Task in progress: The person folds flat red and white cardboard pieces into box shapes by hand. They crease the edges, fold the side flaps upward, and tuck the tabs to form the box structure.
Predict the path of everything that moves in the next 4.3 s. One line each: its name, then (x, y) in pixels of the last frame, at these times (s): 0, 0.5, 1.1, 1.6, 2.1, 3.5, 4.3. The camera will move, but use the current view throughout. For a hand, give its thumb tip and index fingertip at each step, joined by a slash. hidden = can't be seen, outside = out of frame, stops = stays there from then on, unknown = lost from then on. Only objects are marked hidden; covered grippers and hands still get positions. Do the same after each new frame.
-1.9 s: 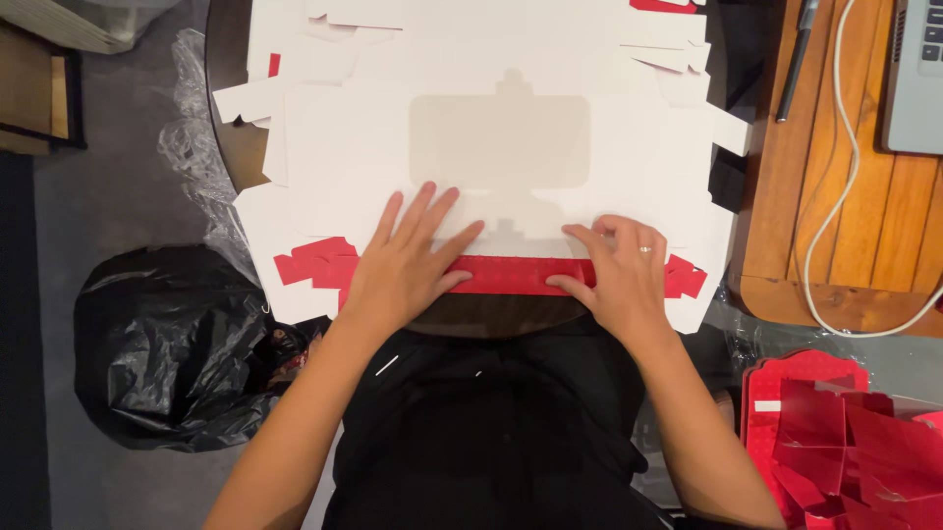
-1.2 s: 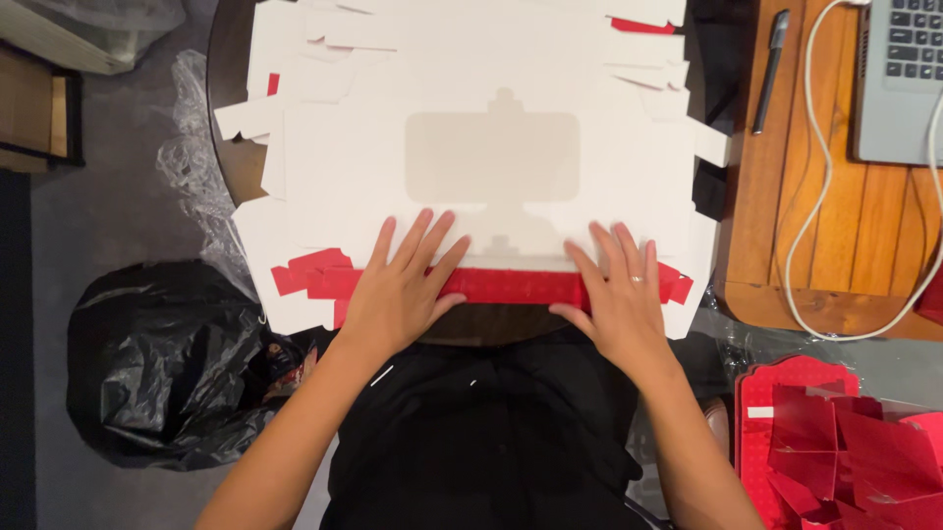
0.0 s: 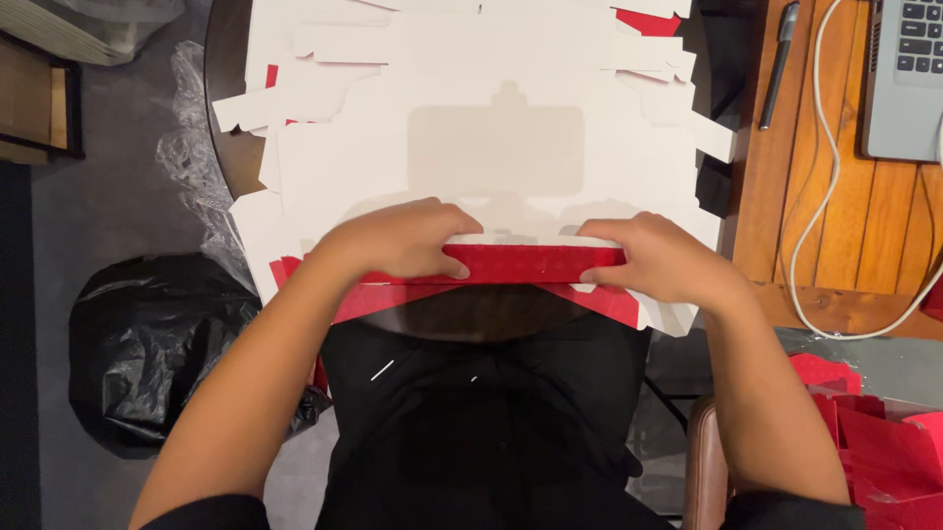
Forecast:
red and white cardboard box blank: (489, 174) (485, 179) (496, 186) (492, 176) (498, 170) (515, 163) (520, 167)
left hand: (465, 275)/(473, 238) (460, 284)/(461, 262) (469, 265)/(467, 217) (487, 279)/(498, 229) (492, 280)/(505, 229) (502, 282)/(499, 210) (484, 284)/(496, 251)
right hand: (587, 281)/(580, 254) (576, 288)/(557, 253) (586, 271)/(576, 214) (593, 278)/(586, 217) (587, 283)/(592, 217) (566, 280)/(577, 216) (589, 276)/(584, 253)

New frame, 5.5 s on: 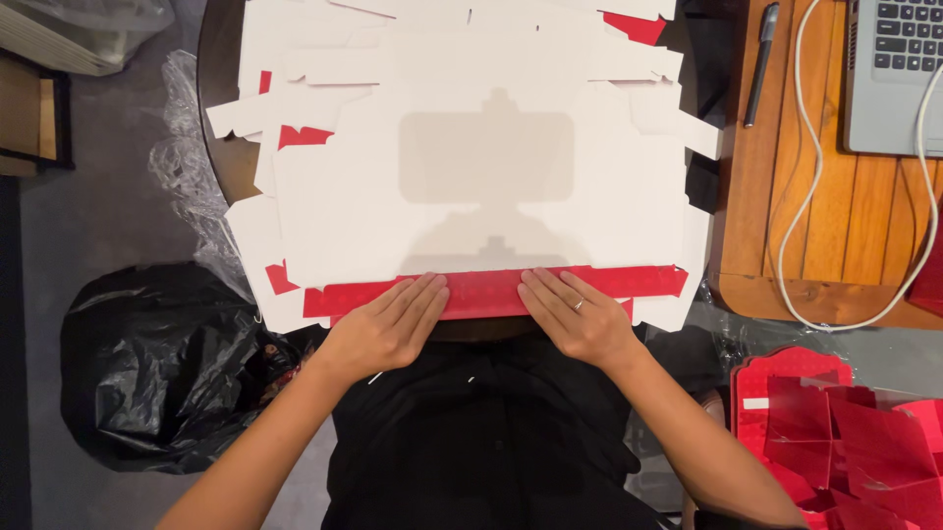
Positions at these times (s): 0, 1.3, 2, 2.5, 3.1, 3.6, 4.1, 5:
red and white cardboard box blank: (483, 191) (475, 194) (462, 192) (457, 194) (457, 189) (460, 181) (460, 178) (461, 187)
left hand: (417, 312)/(437, 284) (422, 353)/(433, 342) (348, 311)/(373, 310) (283, 245)/(359, 259) (468, 318)/(459, 255) (465, 299)/(456, 227) (462, 299)/(445, 224) (446, 314)/(454, 289)
right hand: (542, 299)/(525, 282) (580, 332)/(582, 330) (599, 321)/(574, 304) (573, 245)/(575, 228) (559, 243)/(555, 192) (526, 295)/(529, 221) (520, 289)/(524, 204) (533, 304)/(520, 281)

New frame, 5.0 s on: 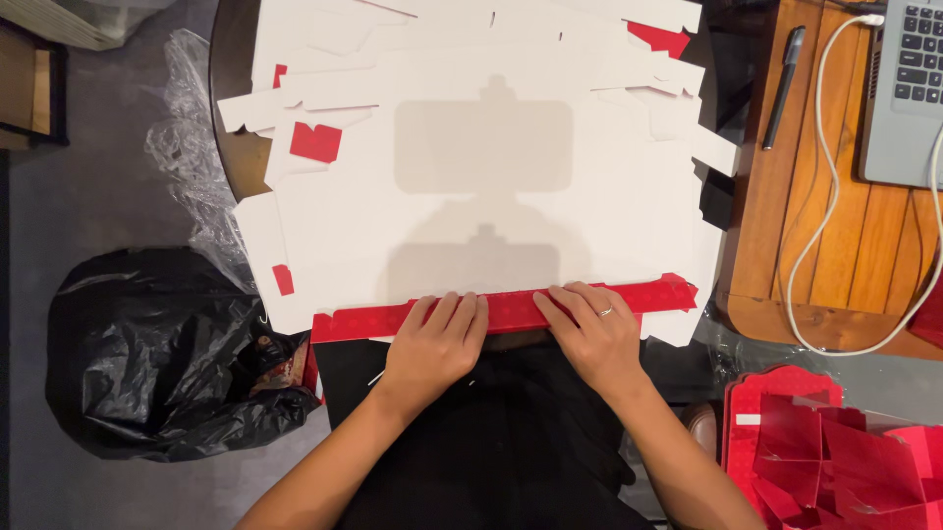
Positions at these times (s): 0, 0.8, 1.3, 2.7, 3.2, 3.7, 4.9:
left hand: (465, 321)/(475, 296) (474, 321)/(481, 298) (473, 323)/(482, 292) (481, 292)/(475, 266) (460, 293)/(469, 280) (461, 289)/(458, 286) (464, 297)/(467, 304)
right hand: (554, 316)/(543, 292) (545, 312)/(532, 294) (536, 322)/(527, 290) (528, 289)/(531, 262) (526, 294)/(535, 272) (519, 295)/(532, 269) (525, 297)/(536, 283)

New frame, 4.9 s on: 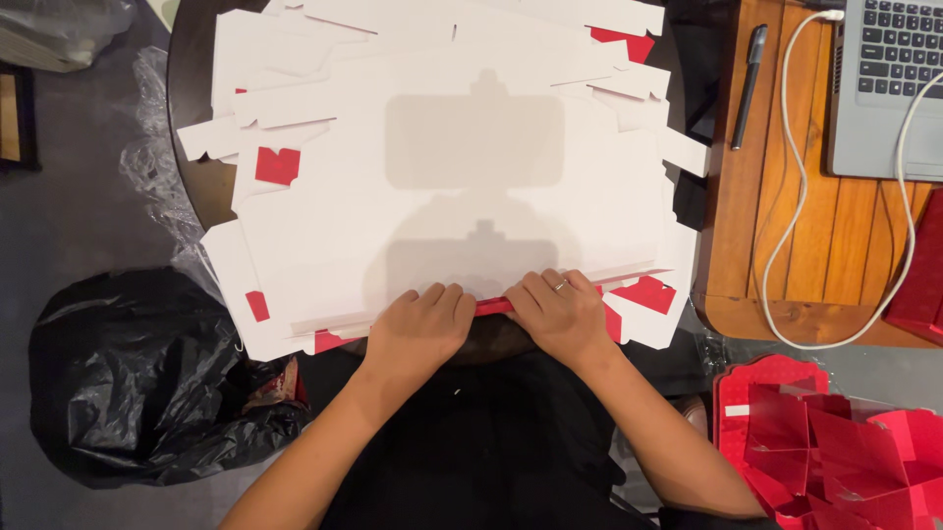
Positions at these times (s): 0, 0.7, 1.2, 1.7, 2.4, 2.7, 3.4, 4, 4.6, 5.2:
red and white cardboard box blank: (460, 197) (461, 197) (463, 198) (465, 199) (463, 194) (459, 192) (465, 194) (503, 221) (460, 206) (459, 209)
left hand: (446, 312)/(449, 320) (382, 336)/(381, 334) (420, 333)/(428, 321) (465, 314)/(469, 308) (470, 305)/(473, 300) (438, 313)/(420, 313) (454, 308)/(458, 299) (549, 362)/(560, 315) (433, 372)/(452, 306) (430, 374)/(448, 282)
right hand: (508, 308)/(518, 295) (513, 310)/(527, 300) (545, 303)/(543, 294) (502, 313)/(494, 300) (503, 302)/(494, 290) (529, 299)/(533, 285) (519, 300)/(507, 285) (573, 285)/(575, 257) (507, 98)/(480, 75) (498, 370)/(492, 292)

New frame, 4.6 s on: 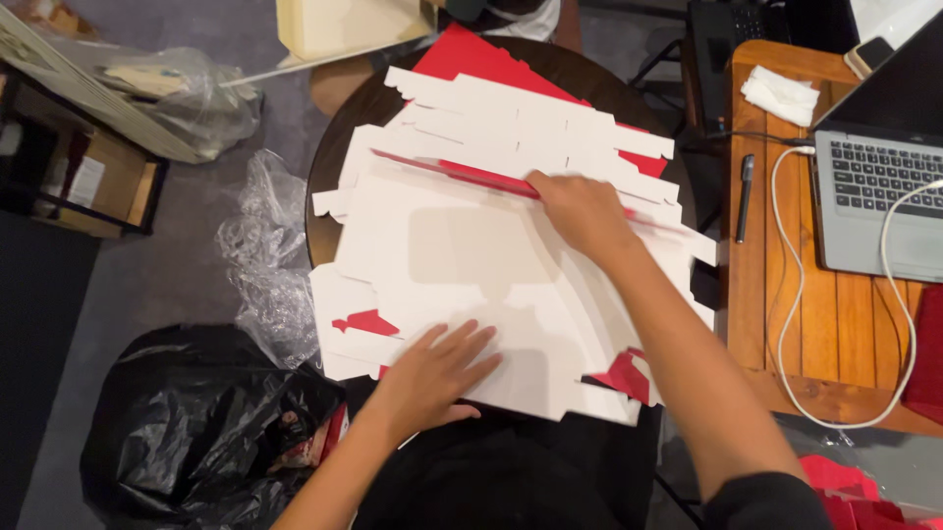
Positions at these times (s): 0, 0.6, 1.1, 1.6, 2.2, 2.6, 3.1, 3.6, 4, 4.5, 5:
red and white cardboard box blank: (508, 272) (506, 276) (518, 270) (519, 276) (518, 271) (521, 257) (519, 253) (526, 257) (521, 261) (524, 256) (520, 271)
left hand: (471, 416)/(495, 355) (468, 418)/(493, 334) (479, 378)/(490, 353) (421, 383)/(444, 337) (462, 345)/(463, 338) (461, 296)/(454, 248) (464, 287)/(477, 247) (536, 358)/(520, 290) (503, 365)/(483, 298) (497, 293)/(486, 261) (482, 382)/(496, 351)
right hand: (551, 196)/(532, 179) (528, 423)/(529, 348) (576, 379)/(550, 345) (625, 378)/(582, 358) (613, 348)/(613, 333) (610, 279)/(618, 236) (575, 302)/(587, 245) (529, 342)/(536, 280) (601, 334)/(627, 275) (595, 286)/(609, 228) (593, 375)/(576, 355)

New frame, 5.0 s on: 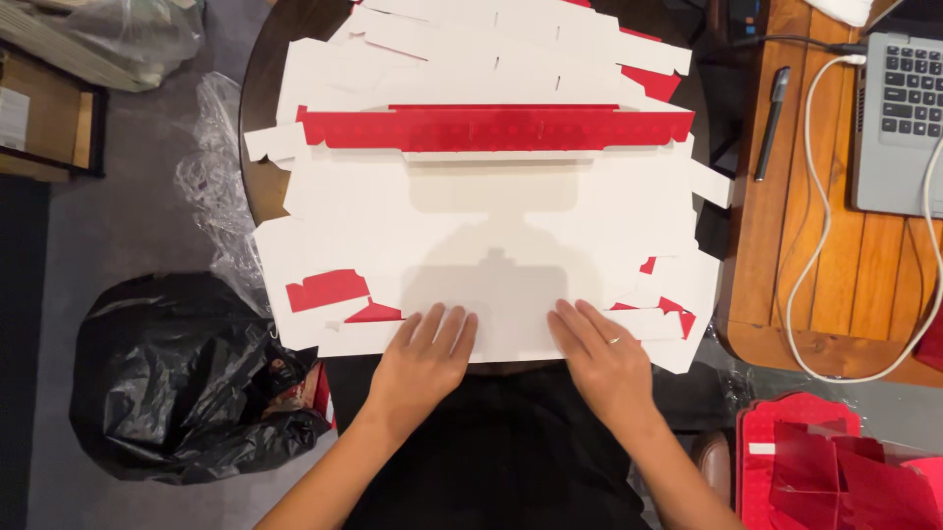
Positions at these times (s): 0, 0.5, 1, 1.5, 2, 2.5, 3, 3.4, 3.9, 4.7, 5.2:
left hand: (451, 344)/(465, 311) (460, 338)/(471, 311) (462, 306)/(462, 301) (466, 290)/(458, 265) (467, 303)/(477, 281) (481, 346)/(475, 293) (449, 329)/(429, 291) (469, 325)/(475, 312) (462, 339)/(475, 317) (463, 289)/(474, 257) (477, 342)/(475, 302)
right hand: (573, 334)/(555, 313) (565, 331)/(547, 311) (558, 304)/(558, 288) (551, 280)/(561, 256) (551, 283)/(547, 271) (503, 357)/(533, 285) (568, 326)/(599, 278) (568, 320)/(563, 300) (558, 331)/(555, 315) (545, 272)/(555, 248) (486, 356)/(497, 291)

